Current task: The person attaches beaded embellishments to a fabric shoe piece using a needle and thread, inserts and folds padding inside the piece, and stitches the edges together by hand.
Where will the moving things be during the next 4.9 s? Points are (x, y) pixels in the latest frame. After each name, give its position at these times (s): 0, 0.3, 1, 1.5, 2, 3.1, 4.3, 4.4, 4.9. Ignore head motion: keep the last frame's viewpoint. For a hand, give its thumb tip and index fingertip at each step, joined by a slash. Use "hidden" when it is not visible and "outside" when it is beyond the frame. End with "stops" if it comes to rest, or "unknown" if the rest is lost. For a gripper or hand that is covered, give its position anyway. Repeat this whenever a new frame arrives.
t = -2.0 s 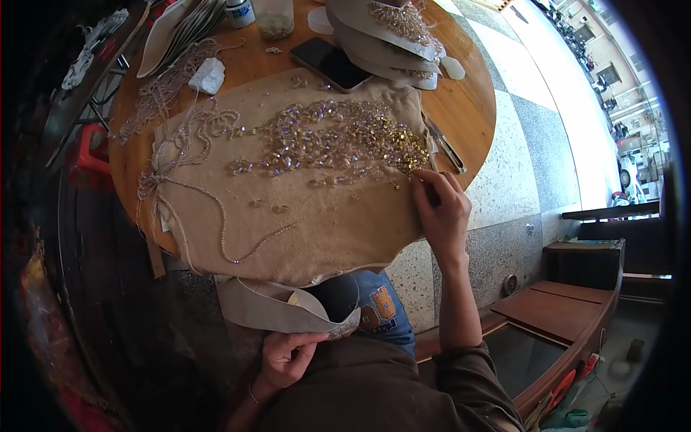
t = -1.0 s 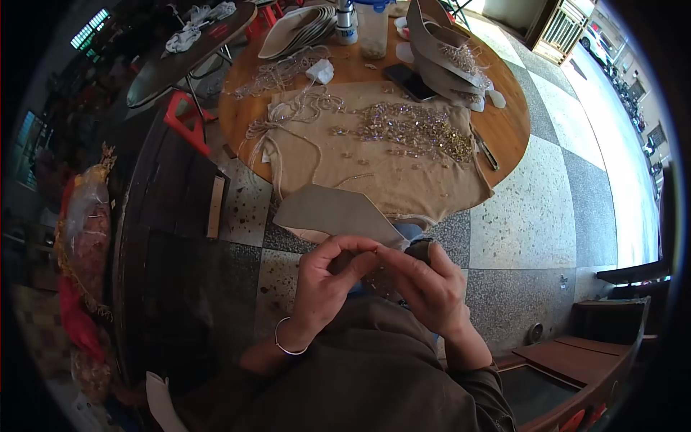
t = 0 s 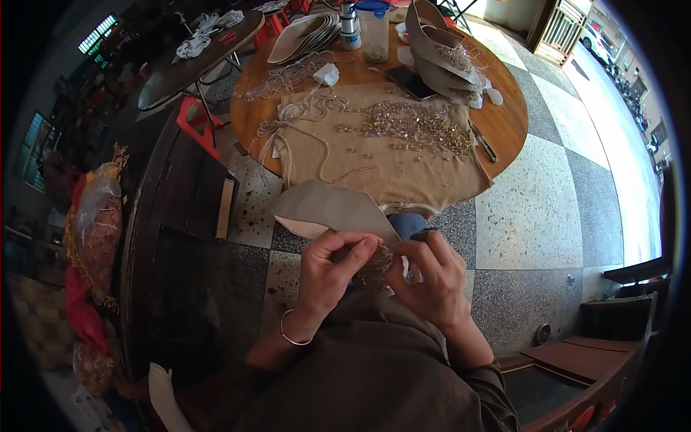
grey beaded fabric shoe upper: (340, 216) (354, 221) (372, 228) (361, 240) (358, 239) (372, 201) (341, 224) stops
sewing needle with thread: (382, 244) (391, 233) (407, 211) (391, 233) (374, 255) hidden (566, 227) (561, 224) (548, 238)
left hand: (371, 242)/(375, 239) (368, 248)/(376, 232) (377, 248)/(383, 231) (360, 254)/(359, 212) (363, 260)/(366, 213) (368, 257)/(405, 235) (344, 243)/(345, 198) (343, 238)/(343, 196) (328, 233)/(338, 199)
right hand: (396, 262)/(397, 241) (401, 250)/(396, 236) (413, 216)/(410, 213) (434, 232)/(438, 222) (389, 272)/(383, 257) (406, 234)/(401, 231) (573, 226)/(573, 226) (567, 225)/(567, 225) (558, 235)/(557, 235)

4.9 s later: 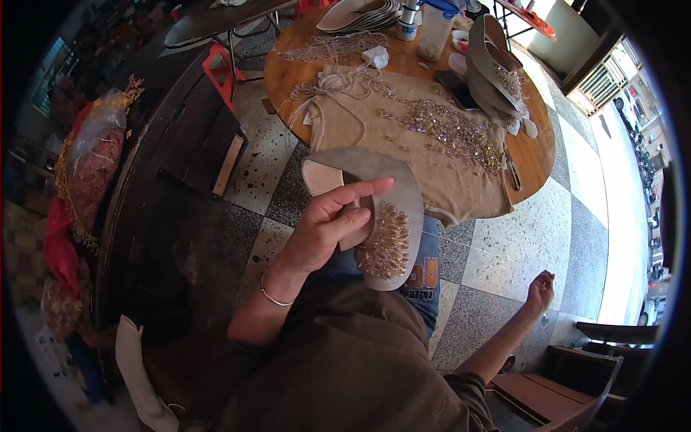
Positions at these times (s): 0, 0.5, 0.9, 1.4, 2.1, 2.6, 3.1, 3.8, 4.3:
grey beaded fabric shoe upper: (380, 213) (392, 223) (394, 221) (418, 248) (415, 260) (403, 236) (351, 197) (352, 192) (359, 199)
sewing needle with thread: (543, 275) (541, 263) hidden hidden hidden (449, 231) (445, 240) (438, 257) (394, 242)
left hand: (368, 221)/(387, 186) (377, 221)/(399, 192) (393, 253)/(406, 200) (411, 269)/(426, 217) (413, 275)/(430, 224) (408, 264)/(420, 214) (379, 235)/(389, 204) (369, 224)/(367, 184) (383, 242)/(387, 197)
right hand: (553, 275)/(552, 275) (546, 265)/(543, 264) (546, 268)/(543, 265) (418, 269)/(414, 258) (411, 279)/(413, 253) (444, 247)/(450, 234) (577, 273)/(584, 255) (444, 268)/(449, 256) (405, 259)/(405, 241)

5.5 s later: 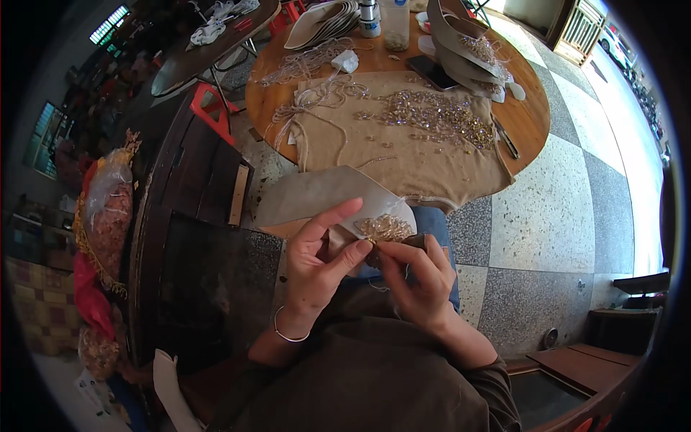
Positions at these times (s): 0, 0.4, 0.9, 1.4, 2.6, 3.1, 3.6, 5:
grey beaded fabric shoe upper: (340, 205) (351, 203) (355, 204) (355, 208) (322, 223) (335, 225) (384, 220) (381, 217)
sewing needle with thread: (374, 243) (374, 244) (376, 246) (381, 254) hidden hidden (485, 159) (458, 138)
left hand: (368, 243)/(356, 200) (366, 247)/(354, 202) (369, 247)/(353, 202) (380, 247)/(367, 200) (329, 239)/(346, 222) (351, 258)/(360, 235) (392, 239)/(405, 230) (397, 236)/(412, 229)
right hand: (386, 254)/(385, 242) (389, 257)/(390, 246) (388, 255)/(391, 245) (383, 266)/(395, 247) (590, 36)/(602, 29) (631, 87)/(634, 80) (493, 169)/(492, 162) (463, 143)/(464, 138)

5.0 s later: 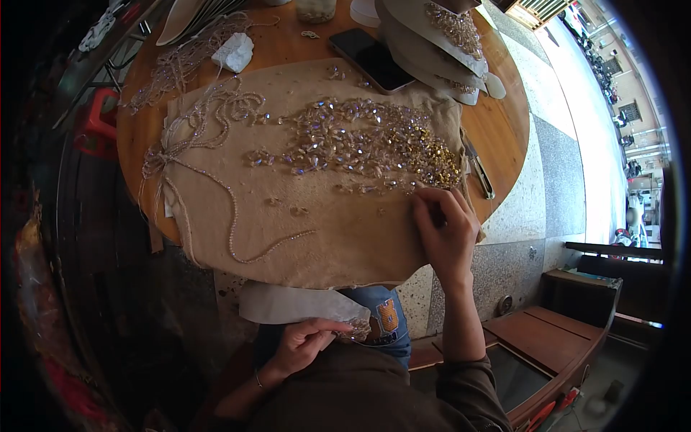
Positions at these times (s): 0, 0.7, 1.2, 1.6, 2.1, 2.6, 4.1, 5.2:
grey beaded fabric shoe upper: (306, 309) (306, 308) (304, 307) (304, 307) (303, 306) (302, 307) (297, 322) (295, 317)
sewing needle with thread: (413, 192) (409, 175) (387, 201) (386, 201) (387, 201) (388, 200) (452, 199) (450, 200)
left hand: (329, 329)/(347, 325) (327, 330)/(346, 325) (326, 328)/(345, 325) (326, 330)/(344, 325) (326, 329)/(342, 325) (326, 328)/(343, 325) (325, 346)/(340, 346) (321, 339)/(334, 338)
right hand: (421, 200)/(424, 193) (417, 201)/(417, 186) (398, 211)/(398, 202) (394, 210)/(395, 202) (397, 210)/(398, 202) (397, 208)/(398, 201) (458, 211)/(461, 202) (456, 211)/(459, 202)

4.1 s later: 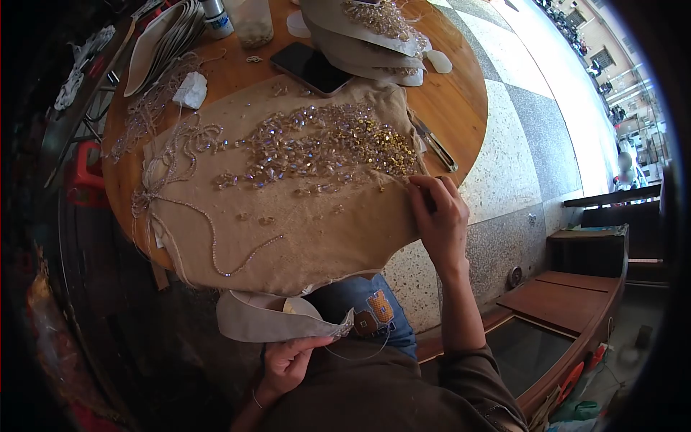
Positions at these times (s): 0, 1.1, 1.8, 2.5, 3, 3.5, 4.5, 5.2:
grey beaded fabric shoe upper: (283, 322) (281, 318) (263, 333) (240, 351) (238, 397) (257, 394) (300, 392) (274, 381)
sewing needle with thread: (407, 179) (405, 181) (404, 176) (306, 378) (314, 413) (317, 394) (325, 353) (309, 397)
right hand: (415, 189)/(417, 180) (414, 190)/(415, 181) (410, 186)/(413, 177) (331, 377)/(311, 383) (342, 416)/(326, 425) (331, 388)/(330, 382) (329, 358)/(328, 350) (334, 398)/(319, 404)

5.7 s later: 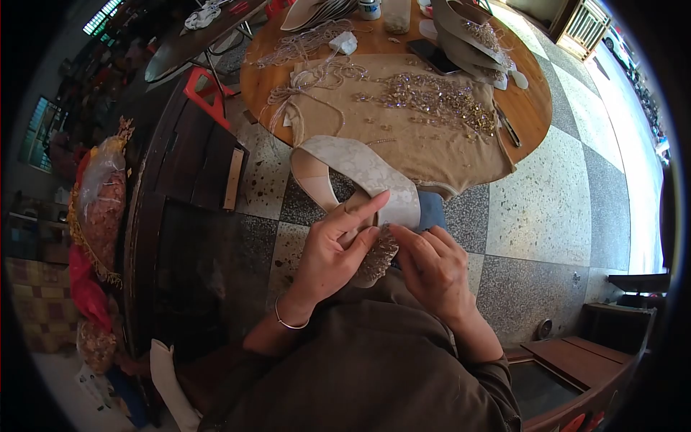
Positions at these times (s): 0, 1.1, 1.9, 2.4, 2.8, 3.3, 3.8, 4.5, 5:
grey beaded fabric shoe upper: (365, 194) (389, 177) (367, 182) (336, 183) (345, 193) (392, 214) (395, 215) (404, 233) (385, 180)
sewing needle with thread: (388, 227) hidden hidden (580, 219) (557, 223) hidden hidden hidden hidden
left hand: (375, 234)/(384, 195) (388, 226)/(408, 206) (368, 224)/(377, 189) (341, 217)/(343, 172) (343, 210)/(338, 165) (392, 246)/(396, 192) (390, 245)/(395, 193) (397, 244)/(406, 199) (398, 235)/(407, 203)
right hand: (408, 248)/(397, 227) (406, 209)/(394, 196) (483, 173)/(475, 161) (589, 221)/(590, 217) (563, 220)/(561, 221) (420, 234)/(408, 227) (412, 242)/(405, 238) (412, 238)/(412, 210) (429, 236)/(424, 228)

